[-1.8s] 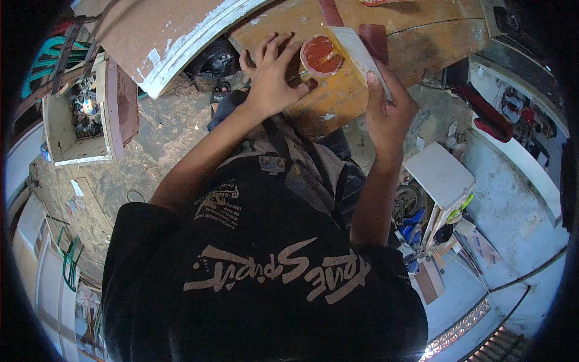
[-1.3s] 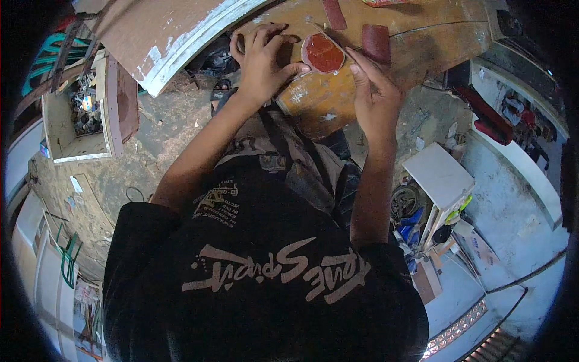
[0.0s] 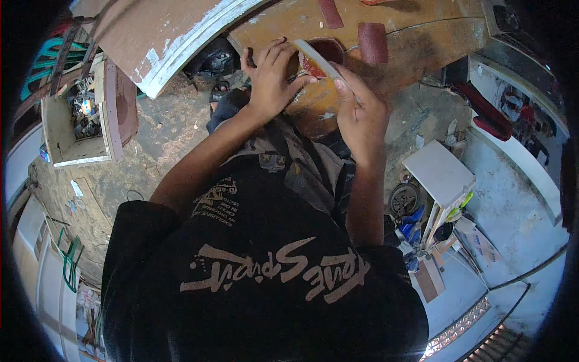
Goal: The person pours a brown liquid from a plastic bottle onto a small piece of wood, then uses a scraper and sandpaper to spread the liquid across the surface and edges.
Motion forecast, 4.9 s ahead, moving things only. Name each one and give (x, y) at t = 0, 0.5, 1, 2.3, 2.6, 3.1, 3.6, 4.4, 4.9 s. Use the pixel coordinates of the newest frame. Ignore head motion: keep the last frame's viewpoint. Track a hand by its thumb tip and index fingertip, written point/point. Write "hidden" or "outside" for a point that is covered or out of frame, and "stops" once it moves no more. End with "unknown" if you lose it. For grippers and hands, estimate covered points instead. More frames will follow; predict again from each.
white square scraper board: (326, 68) (351, 41) (326, 64) (316, 58) (321, 77) (384, 83) (347, 61) (371, 76) (333, 58)
round red-brown sanding pad: (323, 56) (326, 55) (327, 54) (313, 65) (316, 60) (316, 62) (315, 61) (318, 57) (319, 57)
left hand: (314, 78)/(297, 45) (315, 74)/(304, 47) (309, 70)/(300, 45) (295, 67)/(298, 48) (295, 66)/(298, 51) (298, 78)/(294, 37) (308, 85)/(301, 41) (311, 81)/(301, 42) (304, 70)/(311, 29)
right hand: (339, 78)/(339, 65) (362, 51)/(363, 42) (339, 80)/(338, 67) (330, 77)/(326, 60) (339, 94)/(338, 78) (400, 103)/(406, 92) (359, 75)/(359, 65) (387, 93)/(389, 82) (355, 89)/(351, 70)

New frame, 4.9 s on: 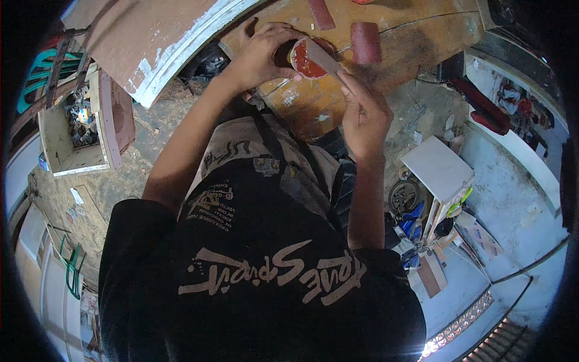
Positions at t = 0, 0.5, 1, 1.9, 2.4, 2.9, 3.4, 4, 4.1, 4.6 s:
white square scraper board: (324, 60) (337, 83) (358, 63) (382, 89) (405, 93) (399, 80) (389, 91) (390, 137) (413, 128) (445, 146)
round red-brown sanding pad: (310, 59) (313, 58) (323, 56) (316, 58) (323, 65) (316, 57) (307, 54) (295, 38) (294, 41) (285, 35)
left hand: (296, 72)/(301, 30) (294, 72)/(308, 35) (310, 76)/(311, 34) (305, 33)/(312, 45) (314, 30)/(308, 47) (309, 19)/(310, 30) (299, 20)/(312, 37) (289, 16)/(298, 17) (289, 24)/(297, 17) (283, 25)/(293, 20)
right hand: (348, 90)/(343, 71) (364, 101)/(359, 89) (366, 76)/(367, 68) (401, 96)/(399, 80) (413, 94)/(403, 77) (412, 102)/(412, 81) (408, 131)/(405, 90) (405, 168)/(404, 133) (426, 161)/(433, 127) (458, 174)/(462, 140)

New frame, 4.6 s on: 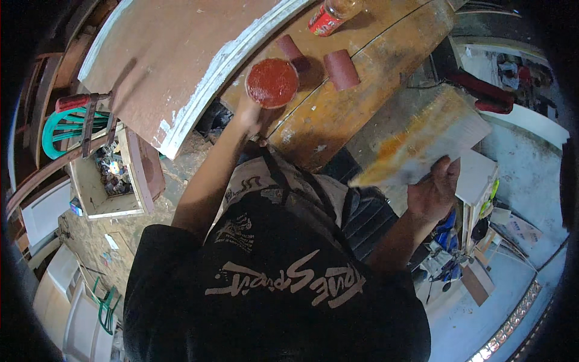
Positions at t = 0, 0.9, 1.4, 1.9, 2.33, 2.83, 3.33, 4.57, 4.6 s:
white square scraper board: (425, 140) (383, 122) (318, 157) (370, 119) (369, 107) (340, 128) (382, 137) (422, 110) (428, 98)
round red-brown sanding pad: (271, 83) (292, 114) (296, 105) (299, 92) (309, 100) (305, 88) (265, 86) (280, 110) (281, 109)
left hand: (267, 75)/(276, 68) (291, 97)/(294, 81) (284, 75)/(302, 76) (273, 69)/(297, 70) (291, 75)/(297, 84) (289, 59)/(297, 69) (261, 78)/(269, 70) (266, 81)/(292, 73) (268, 81)/(294, 73)
right hand: (443, 162)/(442, 128) (407, 146)/(411, 122) (354, 169)/(340, 150) (392, 130)/(393, 117) (376, 124)/(379, 109) (360, 141)/(351, 127) (397, 146)/(398, 126) (457, 134)/(449, 93) (456, 126)/(447, 87)

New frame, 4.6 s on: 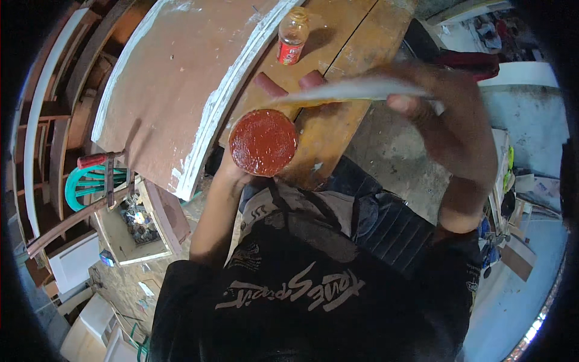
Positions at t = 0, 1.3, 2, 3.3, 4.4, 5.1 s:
white square scraper board: (353, 91) (368, 121) (369, 144) (343, 134) (333, 144) (333, 158)
round red-brown sanding pad: (263, 142) (276, 134) (282, 130) stops
larger red sandpaper piece with blue backing: (313, 81) (313, 81) (313, 81) (302, 125) (287, 126) (280, 120)
left hand: (246, 121)/(267, 108) (261, 130)/(261, 117) (261, 127)/(250, 114) (283, 98)/(321, 98) (243, 127)/(307, 91) (217, 126)/(294, 75)
right hand: (386, 104)/(372, 72) (380, 131)/(369, 120) (381, 154)/(372, 146) (363, 153)/(359, 138) (362, 162)/(357, 140) (358, 177)/(356, 158)

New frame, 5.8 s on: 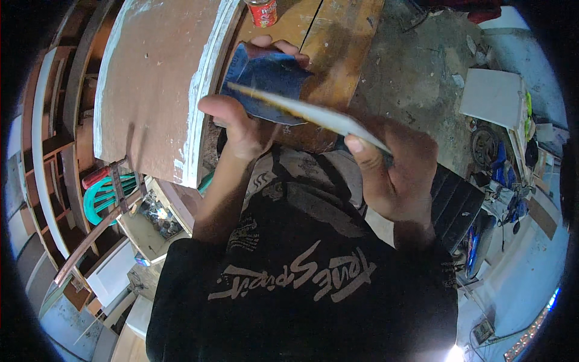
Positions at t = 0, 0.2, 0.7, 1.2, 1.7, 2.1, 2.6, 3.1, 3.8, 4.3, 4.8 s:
white square scraper board: (309, 112) (316, 136) (337, 116) (317, 140) (332, 116) (315, 108) (345, 145) (423, 132) (415, 108) (260, 67) (327, 38)
round red-brown sanding pad: (257, 94) (257, 94) (257, 94) (257, 94) (257, 94) (257, 94) (257, 94) (257, 94) (257, 94) (242, 104) (183, 122)
larger red sandpaper piece with blue backing: (267, 83) (251, 83) (237, 86) (231, 84) (225, 83) (260, 83) (298, 68) (322, 84) (291, 91) stops
left hand: (187, 108)/(274, 35) (161, 110)/(247, 29) (143, 122)/(230, 25) unknown
right hand: (354, 132)/(336, 110) (359, 142)/(340, 126) (375, 137)/(366, 114) (371, 151)/(350, 131) (371, 147)/(355, 116) (358, 132)/(340, 107) (376, 155)/(367, 132) (443, 144)/(441, 128) (436, 122)/(437, 109) (283, 63)/(273, 52) (357, 55)/(354, 35)

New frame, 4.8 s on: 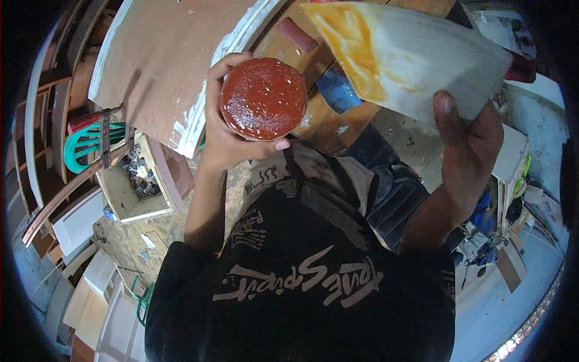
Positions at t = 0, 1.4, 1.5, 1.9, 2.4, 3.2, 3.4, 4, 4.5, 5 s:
white square scraper board: (412, 62) (310, 57) (309, 60) (330, 113) (362, 67) (394, 129) (390, 121) (401, 112) (350, 141) (374, 158)
round red-brown sanding pad: (263, 99) (300, 68) (299, 69) (294, 68) (310, 84) (280, 45) (284, 61) (292, 101) (302, 102) (292, 74)
left hand: (288, 144)/(242, 55) (235, 37)/(287, 13) (236, 40)/(289, 19) (233, 38)/(270, 27) (247, 30)/(284, 18) (241, 10)/(273, 5) (254, 30)/(279, 26) (273, 53)/(292, 50) (288, 40)/(300, 43) (247, 32)/(266, 14)
right hand: (437, 94)/(435, 70) (338, 69)/(325, 47) (332, 77)/(331, 60) (341, 119)/(348, 110) (374, 71)/(364, 65) (430, 128)/(418, 104) (421, 121)/(406, 101) (402, 128)/(407, 104) (380, 157)/(353, 125) (384, 177)/(381, 148)

